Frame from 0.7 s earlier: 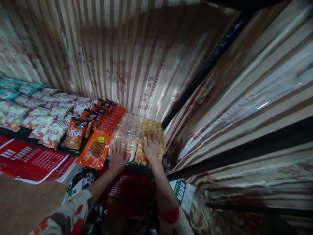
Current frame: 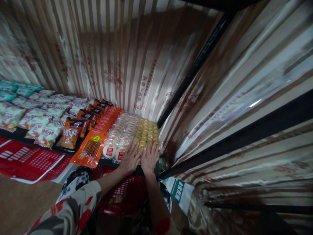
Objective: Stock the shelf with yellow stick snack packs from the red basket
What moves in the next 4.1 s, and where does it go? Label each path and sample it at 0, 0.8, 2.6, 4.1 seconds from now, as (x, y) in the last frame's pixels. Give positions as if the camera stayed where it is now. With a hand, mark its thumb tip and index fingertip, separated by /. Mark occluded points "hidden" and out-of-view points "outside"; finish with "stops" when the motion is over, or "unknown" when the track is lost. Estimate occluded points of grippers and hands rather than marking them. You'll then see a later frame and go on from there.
left hand: (141, 159)/(143, 149) (150, 171)/(153, 165) (148, 169)/(152, 163) (124, 173)/(126, 161)
right hand: (145, 149)/(150, 142) (139, 132)/(143, 128) (144, 123)/(148, 120) (126, 169)/(129, 158)

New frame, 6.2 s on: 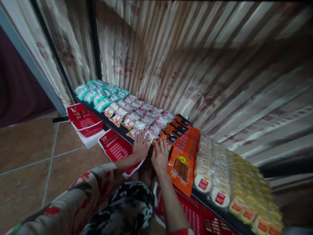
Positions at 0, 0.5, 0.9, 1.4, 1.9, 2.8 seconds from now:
left hand: (149, 144)/(148, 134) (137, 134)/(138, 125) (130, 134)/(131, 125) (114, 133)/(117, 127) (105, 126)/(111, 121) (108, 125)/(114, 118)
right hand: (156, 148)/(155, 140) (142, 142)/(142, 134) (137, 144)/(143, 137) (127, 140)/(130, 133) (121, 127)/(124, 122) (117, 125)/(119, 118)

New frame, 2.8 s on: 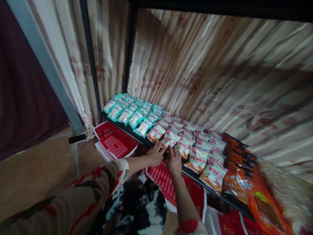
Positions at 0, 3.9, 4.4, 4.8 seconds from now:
left hand: (163, 160)/(165, 148) (146, 131)/(147, 123) stops

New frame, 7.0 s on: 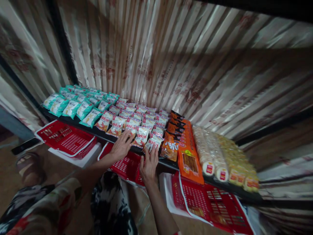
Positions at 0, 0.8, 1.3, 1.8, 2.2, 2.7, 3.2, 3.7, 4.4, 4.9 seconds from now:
left hand: (130, 144)/(134, 135) (141, 149)/(142, 142) (143, 147)/(143, 138) (143, 145)/(142, 137) (142, 147)/(142, 138) (157, 157)/(158, 147) (177, 170)/(180, 160) (214, 193)/(218, 183) (218, 191)/(215, 179) (228, 200)/(226, 188)
right hand: (143, 156)/(145, 146) (154, 153)/(153, 146) (155, 153)/(155, 144) (155, 155)/(153, 145) (154, 156)/(152, 146) (187, 172)/(187, 161) (202, 180)/(202, 168) (222, 187)/(221, 176) (227, 193)/(224, 180) (240, 201)/(236, 188)

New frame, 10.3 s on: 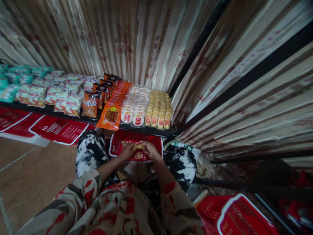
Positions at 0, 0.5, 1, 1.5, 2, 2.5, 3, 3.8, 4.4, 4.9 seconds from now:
yellow stick snack pack: (138, 147) (140, 145) (142, 144) (149, 135) (154, 127) (155, 124) (155, 121) (156, 120) (156, 120) (156, 117)
left hand: (135, 149)/(137, 146) (137, 147)/(139, 147) (138, 146)/(141, 146) (145, 140)/(146, 138) (150, 133)/(152, 130) (152, 129)/(153, 129) (154, 130)/(154, 128) (154, 129)/(154, 129) (154, 129)/(155, 125) (152, 130)/(158, 126)
right hand: (143, 144)/(141, 142) (145, 138)/(144, 144) (140, 148)/(140, 146) (149, 140)/(151, 135) (156, 133)/(157, 129) (157, 131)/(158, 127) (157, 130)/(157, 129) (159, 130)/(159, 125) (161, 130)/(160, 125) (162, 122)/(166, 116)

